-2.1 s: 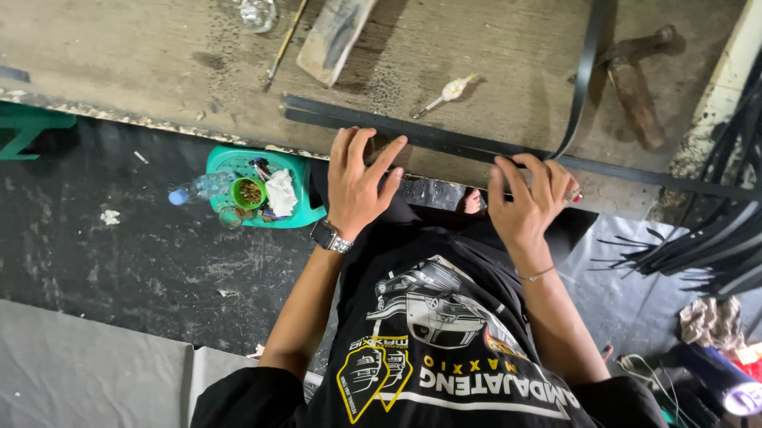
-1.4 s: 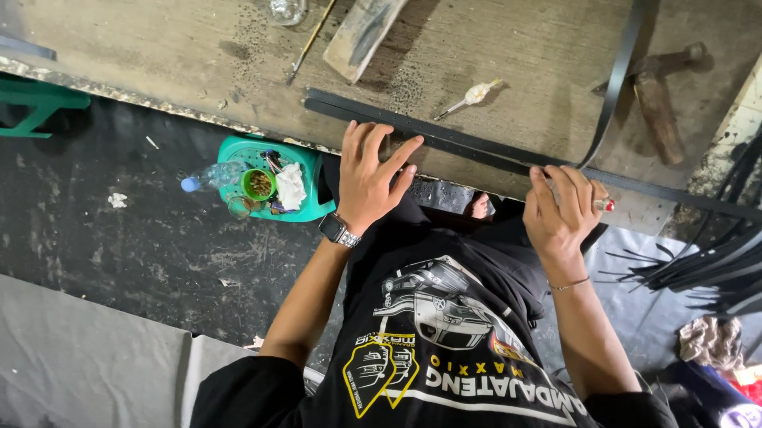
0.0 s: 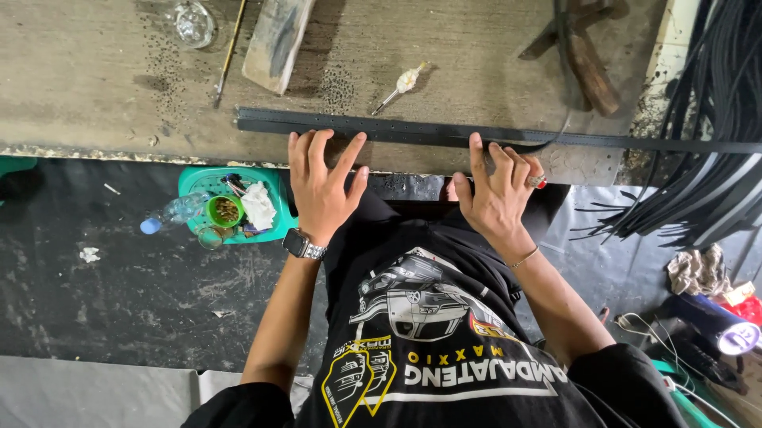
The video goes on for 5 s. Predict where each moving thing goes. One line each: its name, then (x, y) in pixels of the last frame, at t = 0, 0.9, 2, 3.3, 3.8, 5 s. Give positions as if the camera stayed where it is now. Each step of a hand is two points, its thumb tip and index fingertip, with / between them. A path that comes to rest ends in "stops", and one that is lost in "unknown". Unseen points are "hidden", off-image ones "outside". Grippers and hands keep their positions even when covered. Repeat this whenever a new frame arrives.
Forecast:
black leather strap: (542, 146) (534, 151) (540, 147) (543, 142) (528, 142) (493, 144)
thin wooden brush: (232, 50) (232, 50) (232, 50) (232, 50) (232, 50) (541, 89)
left hand: (365, 165)/(364, 136) (362, 166)/(360, 136) (361, 162)/(360, 135) (422, 141)/(420, 130) (405, 139)/(404, 132) (421, 142)/(420, 126)
right hand: (458, 175)/(474, 137) (455, 172)/(472, 135) (458, 168)/(478, 135) (456, 153)/(463, 130) (253, 90)/(253, 83) (549, 72)/(533, 93)

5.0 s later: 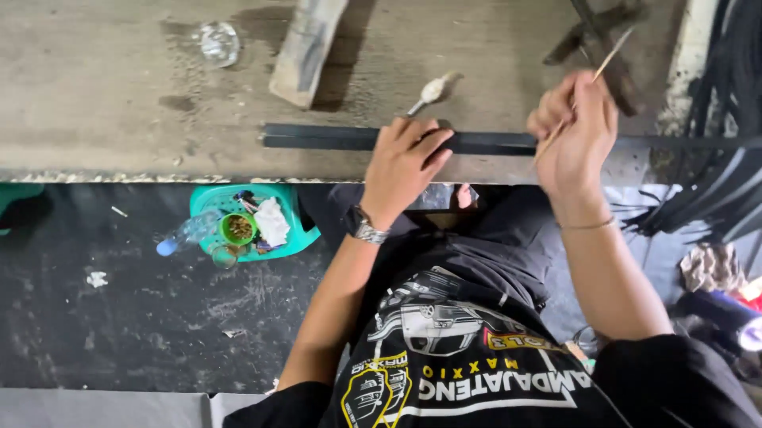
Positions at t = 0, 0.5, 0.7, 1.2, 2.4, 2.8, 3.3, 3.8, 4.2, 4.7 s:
black leather strap: (524, 150) (582, 143) (576, 145) (572, 145) (573, 142) (574, 142) (571, 144) (582, 141) (578, 145) (576, 144)
thin wooden brush: (580, 93) (536, 147) (533, 153) (531, 137) (522, 148) (522, 148) (517, 157) (555, 148) (550, 153) (551, 153)
right hand: (586, 75)/(569, 97) (535, 144)/(520, 150) (500, 146)/(496, 145) (497, 137)/(485, 147) (483, 145)/(478, 152) (484, 144)/(479, 153) (475, 147)/(473, 153) (519, 146)/(502, 153) (510, 149)/(497, 155) (508, 148)/(495, 154)

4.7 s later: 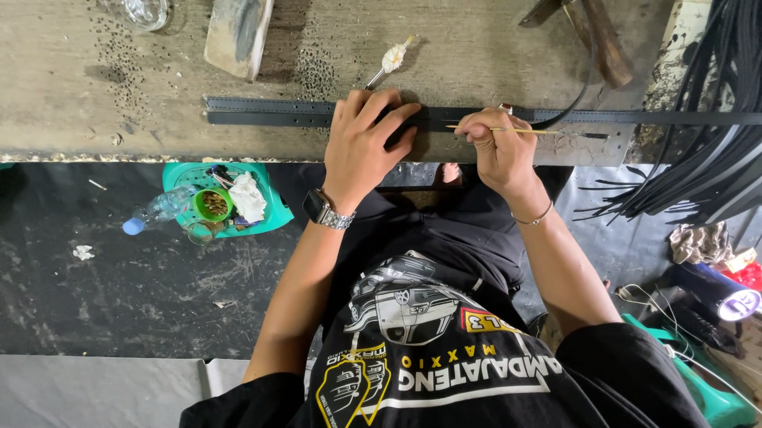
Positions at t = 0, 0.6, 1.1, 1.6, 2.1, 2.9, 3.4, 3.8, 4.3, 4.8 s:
black leather strap: (550, 121) (551, 123) (558, 122) (561, 119) (534, 65) (460, 55) (452, 42) (459, 49) (488, 77) (447, 54)
thin wooden brush: (524, 131) (503, 142) (553, 163) (549, 171) (649, 108) (536, 85) (499, 73) (547, 46) (572, 68) (572, 68)
left hand: (413, 122)/(416, 108) (415, 122)/(417, 108) (415, 125)/(418, 118) (351, 132)/(356, 125) (407, 144)/(399, 133) (434, 178)/(433, 197) (446, 141)/(445, 110) (439, 132)/(446, 106) (397, 96)/(410, 88) (439, 129)/(443, 112)
right hand: (476, 125)/(464, 131) (458, 129)/(458, 134) (549, 144)/(532, 144) (531, 116)/(547, 140) (605, 18)/(605, 46) (466, 29)/(482, 37) (450, 41)/(468, 47) (586, 8)/outside (448, 138)/(459, 127) (445, 96)/(445, 87)

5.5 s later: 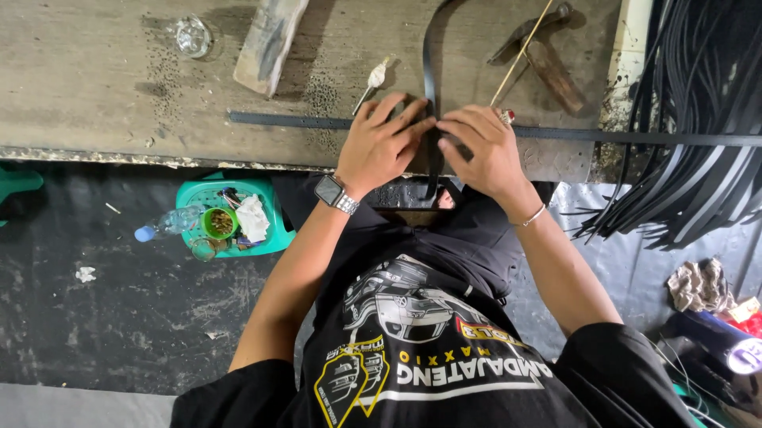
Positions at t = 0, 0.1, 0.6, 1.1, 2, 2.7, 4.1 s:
black leather strap: (429, 71) (431, 70) (425, 72) (425, 81) (417, 88) (426, 88) (425, 90)
metal hole punch with white wrapping: (376, 77) (376, 77) (376, 77) (376, 77) (399, 100) (399, 112) (415, 118)
left hand: (422, 133)/(434, 122) (419, 130)/(434, 118) (405, 128)/(422, 126) (392, 116)/(407, 105) (401, 107)/(394, 88) (401, 120)/(404, 97) (423, 127)/(413, 105)
right hand: (438, 137)/(439, 125) (431, 157)/(437, 131) (421, 156)/(431, 128) (427, 143)/(434, 133) (414, 165)/(421, 125) (422, 157)/(427, 124) (422, 158)/(431, 131)

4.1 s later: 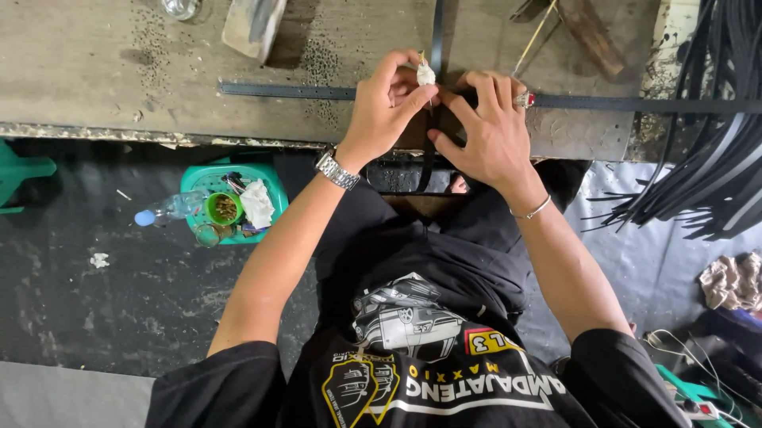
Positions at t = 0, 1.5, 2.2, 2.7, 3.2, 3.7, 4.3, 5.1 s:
thin wooden brush: (537, 33) (537, 33) (537, 33) (537, 33) (537, 33) (537, 33) (537, 33) outside
metal hole punch with white wrapping: (425, 76) (429, 83) (431, 84) (429, 80) (431, 82) (435, 88) (440, 102) (442, 101)
left hand: (434, 90)/(423, 65) (427, 89)/(441, 69) (433, 95)/(445, 69) (429, 89)/(441, 71) (433, 90)/(444, 74) (435, 93)/(449, 79) (432, 105)/(453, 98) (434, 107)/(452, 94)
right hand: (434, 130)/(444, 98) (433, 131)/(444, 96) (433, 132)/(447, 100) (434, 131)/(446, 98) (434, 130)/(450, 102) (434, 130)/(448, 101) (479, 103)/(485, 74) (612, 12)/(603, 15)

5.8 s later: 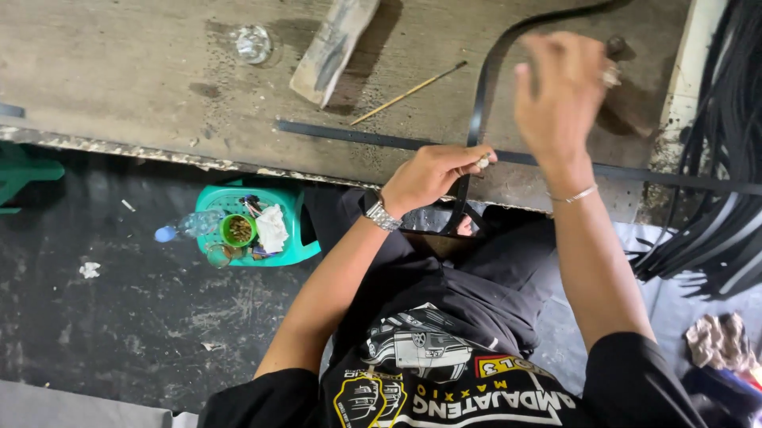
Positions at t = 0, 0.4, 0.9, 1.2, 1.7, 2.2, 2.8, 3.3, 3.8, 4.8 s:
metal hole punch with white wrapping: (482, 162) (481, 164) (474, 162) (476, 163) (481, 166) (444, 120) (465, 134) (472, 143) stops
wooden-handled hammer: (614, 101) (605, 97) (537, 189) (532, 188) (587, 106) (600, 114) stops
left hand: (475, 167)/(495, 152) (475, 169)/(494, 158) (472, 172)/(485, 163) (472, 167)/(488, 157) (472, 166)/(493, 162) (446, 126)/(456, 112) (467, 141)/(474, 133) (472, 148)/(482, 138) stops
right hand: (523, 62)/(527, 44) (588, 97)/(608, 81) (506, 197)/(524, 185) (512, 204)/(531, 186) (575, 113)/(594, 90) (459, 182)/(472, 152) stops

